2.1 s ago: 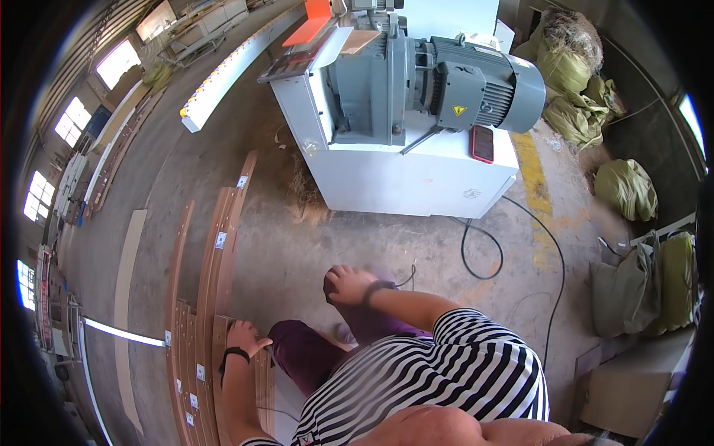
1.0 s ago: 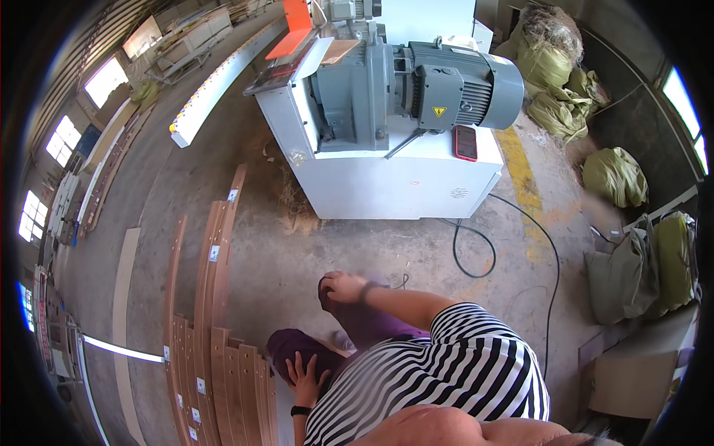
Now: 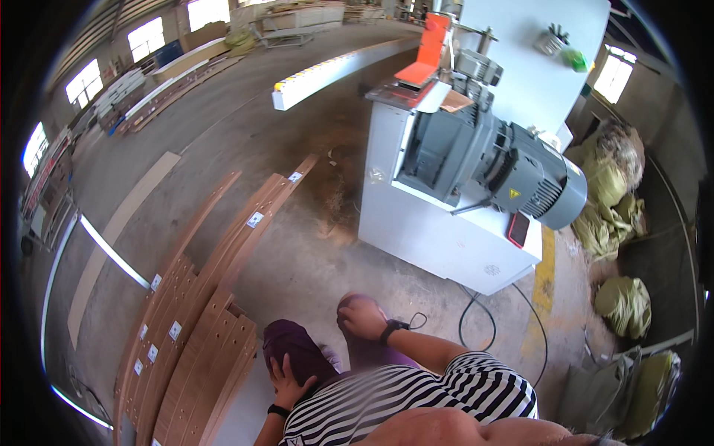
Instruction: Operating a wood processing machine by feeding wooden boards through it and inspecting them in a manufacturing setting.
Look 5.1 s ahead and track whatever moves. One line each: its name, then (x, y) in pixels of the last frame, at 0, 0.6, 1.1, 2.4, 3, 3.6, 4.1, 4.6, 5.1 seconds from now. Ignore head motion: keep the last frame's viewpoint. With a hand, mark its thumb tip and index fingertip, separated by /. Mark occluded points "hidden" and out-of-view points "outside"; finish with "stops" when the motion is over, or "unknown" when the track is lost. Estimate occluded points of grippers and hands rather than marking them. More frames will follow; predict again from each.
right hand: (347, 321)/(344, 313) (346, 324)/(341, 310) (345, 327)/(337, 313) (344, 320)/(338, 308) (346, 317)/(340, 305) (346, 321)/(342, 309) (341, 320)/(337, 308) (429, 258)/(437, 255) (506, 228)/(529, 230)

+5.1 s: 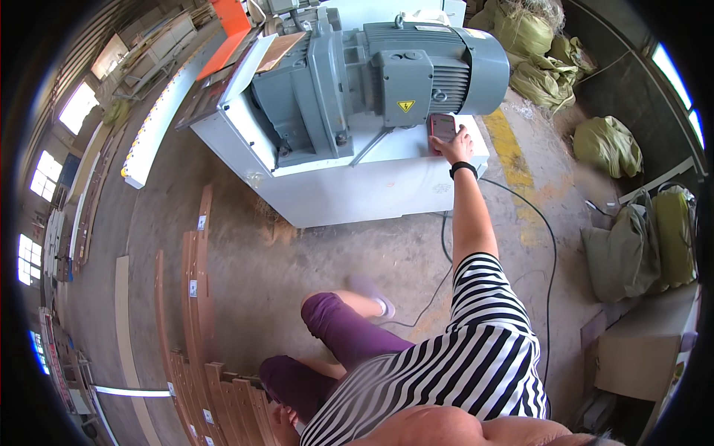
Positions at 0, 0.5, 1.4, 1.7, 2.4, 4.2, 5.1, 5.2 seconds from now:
long brown wooden board with drilled holes and label: hidden hidden hidden hidden hidden (242, 63) (232, 111) (227, 128)
left hand: (274, 407)/(276, 403) (285, 405)/(284, 402) (292, 382)/(294, 380) (295, 382)/(293, 376) (275, 376)/(281, 368) stops
right hand: (433, 137)/(462, 125) (442, 136)/(465, 120) (338, 238)/(339, 240) (310, 264)/(311, 262) (318, 323)/(308, 308) (314, 322)/(307, 308) (218, 107)/(221, 125) (206, 126)/(214, 140)

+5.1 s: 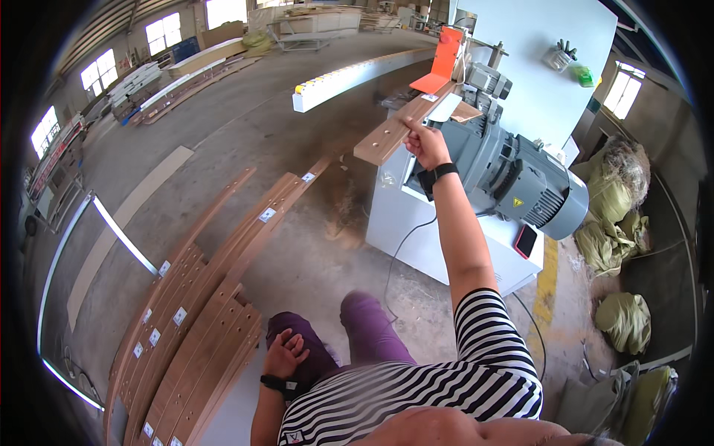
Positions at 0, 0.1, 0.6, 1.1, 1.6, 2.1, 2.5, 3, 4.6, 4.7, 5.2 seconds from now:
long brown wooden board with drilled holes and label: (402, 124) (392, 132) (359, 163) (332, 189) (312, 213) (315, 206) (296, 225) (288, 239) (198, 335) (197, 338) (183, 351)
left hand: (277, 333)/(287, 331) (276, 334)/(286, 331) (297, 314)/(305, 309) (281, 278)/(268, 230) (236, 316)/(223, 264) (210, 377)/(190, 309) (266, 337)/(253, 299) (223, 360)/(212, 304) (136, 423)/(150, 417) (135, 422)/(150, 419) (134, 421)/(145, 420)
right hand: (419, 117)/(412, 129) (407, 121)/(403, 133) (380, 154)/(377, 171) (393, 143)/(378, 157) (361, 171)/(360, 197) (390, 135)/(377, 152) (364, 168)/(347, 192) (376, 158)/(353, 180) (285, 186)/(289, 196) (288, 189)/(291, 199) (287, 188)/(278, 200)

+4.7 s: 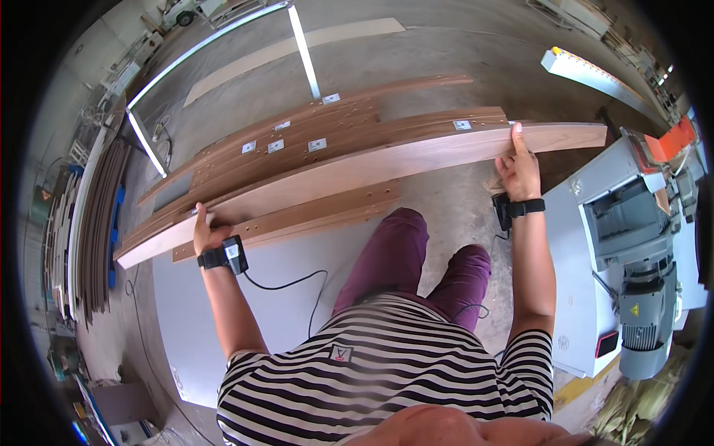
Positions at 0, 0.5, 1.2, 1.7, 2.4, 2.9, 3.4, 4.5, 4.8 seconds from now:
long brown wooden board with drilled holes and label: (348, 171) (316, 171) (296, 173) (347, 159) (405, 154) stops
left hand: (197, 199)/(214, 204) (197, 197)/(210, 202) (233, 203)/(238, 211) (287, 200)/(280, 174) (354, 230)/(354, 204) (402, 263)/(412, 240) (403, 260)/(411, 239) unknown
right hand: (518, 123)/(509, 133) (517, 122)/(499, 125) (453, 147)/(449, 148) (462, 180)/(458, 181) (456, 260)/(469, 246) (458, 256)/(471, 243) stops

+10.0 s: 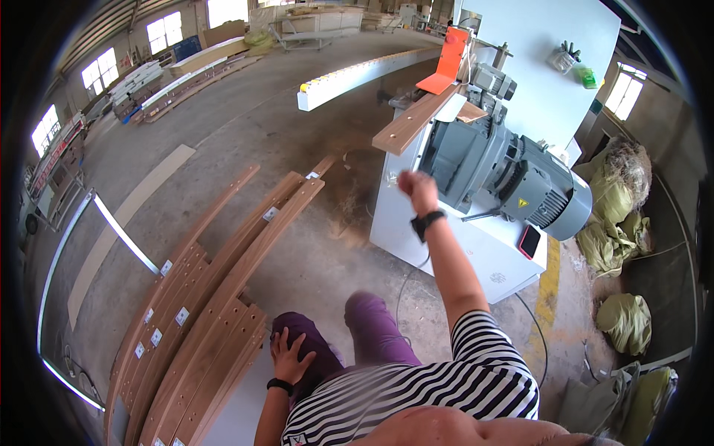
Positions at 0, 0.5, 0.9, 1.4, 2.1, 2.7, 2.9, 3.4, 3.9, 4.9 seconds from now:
long brown wooden board with drilled holes and label: (413, 120) (391, 145) (359, 172) (325, 206) (306, 224) (292, 249) (288, 253) (291, 246) (282, 255) (268, 275)
right hand: (410, 172)/(404, 177) (416, 128)/(410, 138) (405, 137)/(395, 150) (386, 160)/(368, 181) (419, 148)/(391, 173) (386, 157)/(371, 175) (375, 168)/(359, 187) (392, 150)/(374, 166) (399, 142)/(381, 149) (405, 137)/(396, 151)

